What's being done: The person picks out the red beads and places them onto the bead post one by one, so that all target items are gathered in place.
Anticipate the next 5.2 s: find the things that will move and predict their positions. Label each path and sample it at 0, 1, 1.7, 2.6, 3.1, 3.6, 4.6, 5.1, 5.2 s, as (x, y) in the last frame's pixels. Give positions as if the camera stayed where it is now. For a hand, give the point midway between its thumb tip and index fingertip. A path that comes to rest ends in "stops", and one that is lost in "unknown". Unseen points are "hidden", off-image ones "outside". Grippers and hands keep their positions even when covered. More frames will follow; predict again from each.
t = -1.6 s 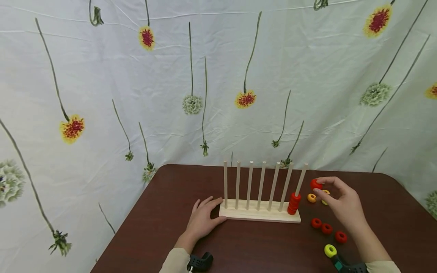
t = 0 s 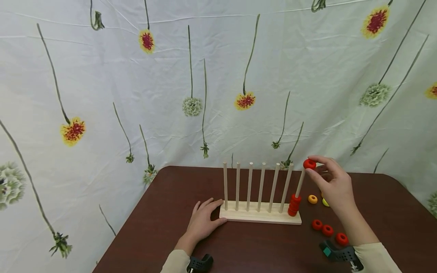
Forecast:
red bead: (309, 164) (305, 167) (303, 172) (302, 180) (300, 186) (299, 190) (298, 194) stops
right hand: (298, 163) (294, 166) (293, 171) (292, 180) (289, 186) (289, 190) (288, 194) stops

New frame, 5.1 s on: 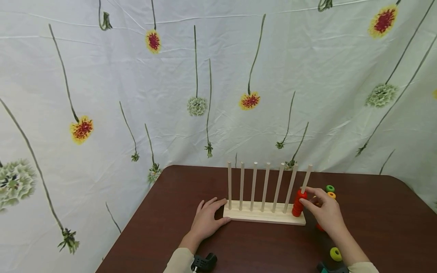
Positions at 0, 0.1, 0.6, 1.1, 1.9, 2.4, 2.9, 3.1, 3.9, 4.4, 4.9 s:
red bead: (319, 227) (319, 227) (319, 227) (319, 227) (319, 227) (321, 225) (321, 225) (321, 225) (321, 220) (320, 211) (319, 201)
right hand: (293, 194) (293, 194) (300, 198) (306, 204) (309, 218) (308, 222) (308, 223) (307, 223) (308, 218) (305, 210) (304, 200)

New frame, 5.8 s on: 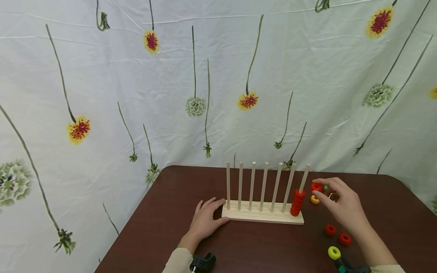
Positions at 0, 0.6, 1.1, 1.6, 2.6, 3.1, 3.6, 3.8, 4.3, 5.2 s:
red bead: (316, 187) (316, 175) (314, 167) (310, 164) (307, 169) (306, 173) (305, 177) (305, 178) (304, 181) (303, 185)
right hand: (303, 187) (304, 173) (303, 166) (300, 164) (296, 168) (296, 172) (295, 176) (295, 178) (294, 179) (293, 183)

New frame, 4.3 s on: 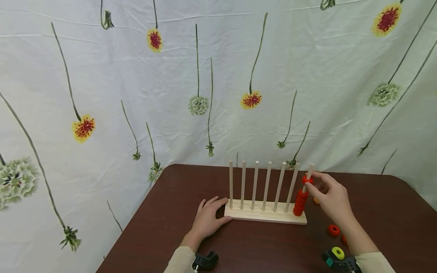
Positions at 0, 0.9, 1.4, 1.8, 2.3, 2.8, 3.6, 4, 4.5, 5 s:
red bead: (308, 180) (306, 185) (305, 187) stops
right hand: (298, 179) (296, 183) (295, 186) (295, 187) (295, 189) (299, 196) (316, 211) (322, 220) (329, 231) (326, 230)

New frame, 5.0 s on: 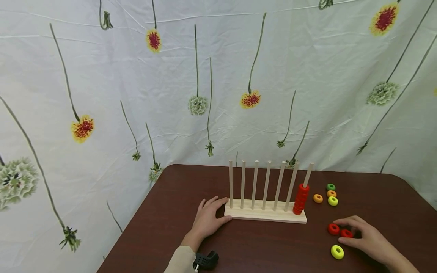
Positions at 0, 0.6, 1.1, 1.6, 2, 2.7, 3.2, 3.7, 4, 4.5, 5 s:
red bead: (333, 228) (331, 225) (328, 223) (331, 225) (331, 225) (331, 225) (331, 225) (331, 225) (332, 225) (328, 207) (324, 189)
red bead: (346, 234) (344, 228) (340, 224) (339, 216) (336, 210) (262, 172) stops
right hand: (325, 229) (323, 225) (321, 222) (321, 215) (318, 209) (306, 205) (299, 203) (316, 224) (317, 225) (313, 209) (311, 189)

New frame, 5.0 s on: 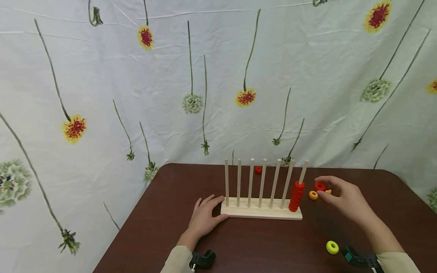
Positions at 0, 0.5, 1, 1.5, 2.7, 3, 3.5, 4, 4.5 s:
red bead: (320, 187) (317, 171) (314, 162) (310, 159) (304, 171) (303, 174) (301, 180) stops
right hand: (307, 187) (305, 171) (302, 160) (298, 158) (292, 169) (291, 173) (290, 177) stops

